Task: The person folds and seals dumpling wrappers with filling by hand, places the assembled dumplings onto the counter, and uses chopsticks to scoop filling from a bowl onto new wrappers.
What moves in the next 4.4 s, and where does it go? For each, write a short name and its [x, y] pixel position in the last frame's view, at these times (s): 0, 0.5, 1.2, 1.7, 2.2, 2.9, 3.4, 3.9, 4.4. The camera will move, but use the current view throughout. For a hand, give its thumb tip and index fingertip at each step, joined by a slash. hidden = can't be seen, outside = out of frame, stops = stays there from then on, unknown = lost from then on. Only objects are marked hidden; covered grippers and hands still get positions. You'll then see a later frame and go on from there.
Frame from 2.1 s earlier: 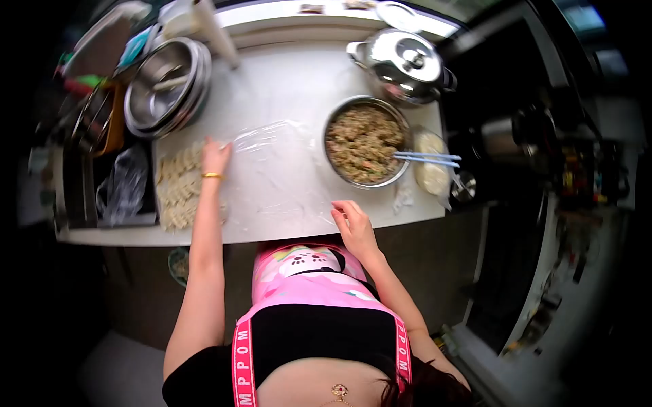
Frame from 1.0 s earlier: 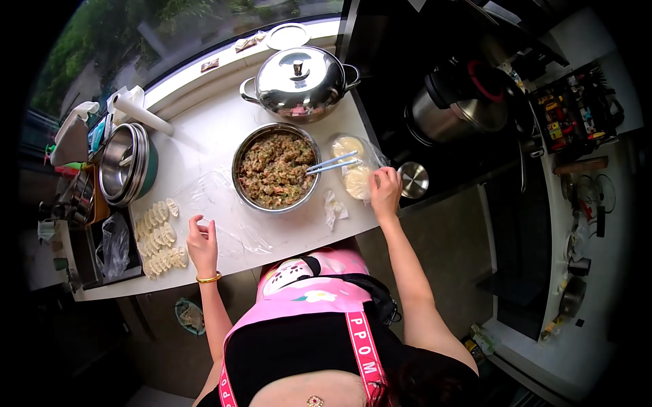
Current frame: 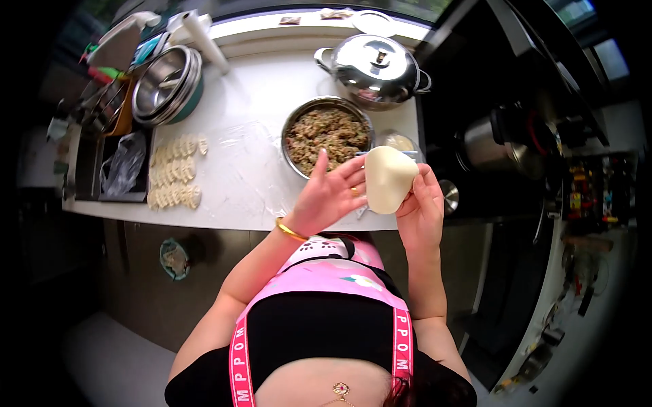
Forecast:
round dumpling wrapper: [388, 179] [345, 177] [337, 186] [333, 188] [335, 187] [256, 177] stops
pair of light blue chopsticks: [410, 153] [410, 153] [410, 153] [410, 153] [410, 153] [386, 156] [388, 153] [372, 154] [386, 150]
left hand: [323, 148]/[370, 155] [289, 146]/[354, 149] [279, 156]/[346, 155] [280, 159]/[343, 161] unknown
right hand: [421, 173]/[412, 168] [380, 175]/[382, 170] [366, 177]/[369, 162] [348, 168]/[341, 152] [350, 166]/[341, 152] [389, 149]/[385, 147] [391, 139]/[386, 150] [385, 140]/[371, 149] [409, 139]/[393, 146]

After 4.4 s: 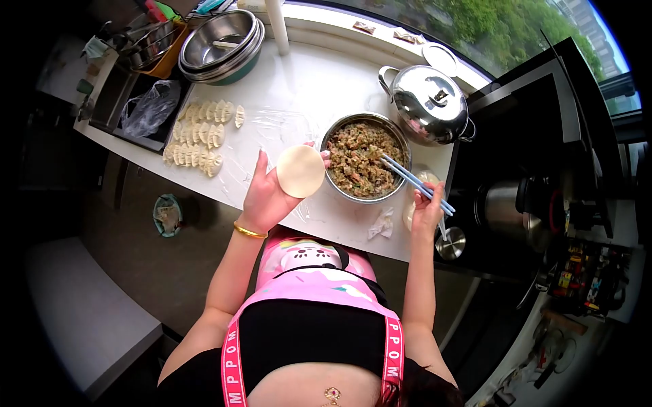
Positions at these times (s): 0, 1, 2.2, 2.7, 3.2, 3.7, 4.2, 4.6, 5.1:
round dumpling wrapper: [301, 171] [344, 171] [305, 166] [301, 167] [311, 167] [330, 177] [334, 179] stops
pair of light blue chopsticks: [418, 184] [432, 186] [413, 184] [401, 186] [420, 190] [412, 183] [406, 181] [390, 179] [416, 195]
left hand: [262, 146]/[314, 147] [303, 133]/[363, 145] [266, 137]/[322, 141] [262, 140]/[315, 143] [281, 137]/[335, 143] [287, 138]/[348, 151] [289, 137]/[354, 152] [293, 138]/[359, 157] [288, 140]/[352, 157]
right hand: [444, 183]/[427, 183] [495, 173]/[464, 185] [436, 173]/[423, 180] [430, 182]/[413, 185] [474, 187]/[446, 192] [484, 175]/[448, 179] [476, 172]/[443, 179] [458, 171]/[432, 176] [465, 190]/[454, 190]

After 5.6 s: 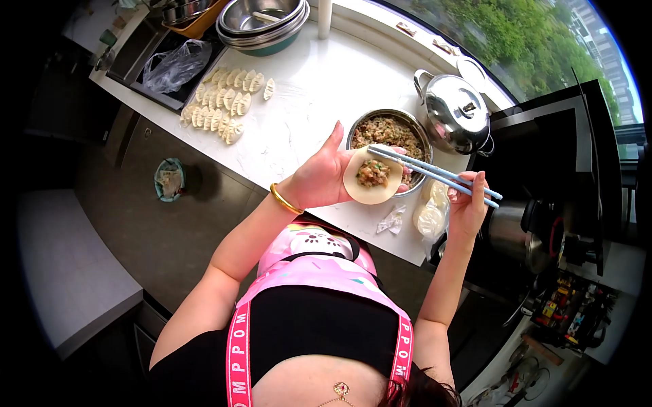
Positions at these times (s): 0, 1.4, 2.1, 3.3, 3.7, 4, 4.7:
round dumpling wrapper: [373, 175] hidden [374, 157] [376, 162] [374, 163] hidden hidden
pair of light blue chopsticks: [434, 174] [437, 201] [416, 195] [414, 197] [435, 208] stops
right hand: [485, 175]/[463, 178] [477, 200]/[464, 202] [461, 188]/[446, 192] [446, 209]/[445, 203] [466, 219]/[465, 214] [474, 223]/[472, 219] [474, 219]/[470, 216]

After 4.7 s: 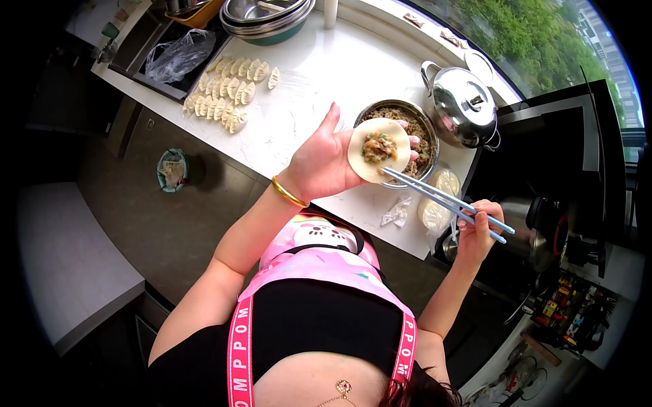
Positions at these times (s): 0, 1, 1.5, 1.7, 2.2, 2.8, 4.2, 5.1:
pair of light blue chopsticks: [447, 201] [449, 195] [465, 188] [455, 180] [450, 178] [453, 192] [458, 189] [458, 189]
right hand: [482, 213]/[477, 210] [488, 207]/[482, 204] [513, 211]/[493, 201] [506, 199]/[484, 192] [498, 190]/[478, 187] [468, 184]/[459, 187] [394, 160]/[403, 158] [402, 153]/[420, 147]

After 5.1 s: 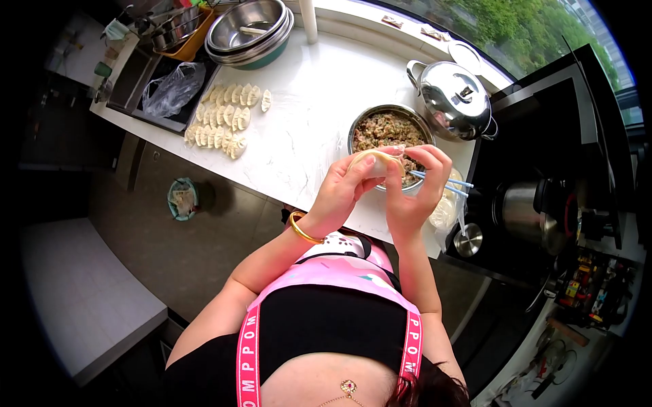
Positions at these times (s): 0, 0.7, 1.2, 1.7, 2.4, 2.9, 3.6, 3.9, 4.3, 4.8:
left hand: [371, 158]/[394, 151] [372, 169]/[378, 153] [377, 164]/[376, 163] [372, 163]/[369, 149] [358, 172]/[357, 173] [358, 168]/[355, 170] [365, 167]/[359, 169] [363, 160]/[360, 163] [365, 159]/[364, 161] [367, 163]/[366, 161]
right hand: [388, 160]/[404, 152] [384, 168]/[387, 166] [383, 169]/[391, 168] [375, 166]/[382, 165] [397, 157]/[396, 159] [394, 156]/[393, 159] [389, 157]/[390, 160] [384, 161]/[387, 163] [383, 164]/[385, 165] [377, 166]/[380, 165]

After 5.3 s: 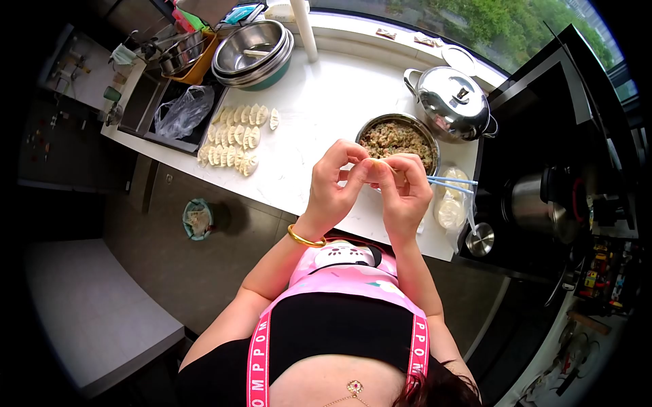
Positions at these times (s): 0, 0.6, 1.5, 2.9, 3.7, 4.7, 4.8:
left hand: [370, 164]/[367, 160] [370, 158]/[366, 153] [363, 148]/[364, 146] [372, 162]/[369, 159] [370, 159]/[370, 153] [369, 166]/[367, 157] [366, 165]/[365, 158]
right hand: [376, 167]/[380, 164] [386, 162]/[390, 161] [393, 171]/[399, 158] [392, 166]/[394, 167] [389, 165]/[393, 164] [379, 159]/[384, 158] [379, 160]/[384, 159]

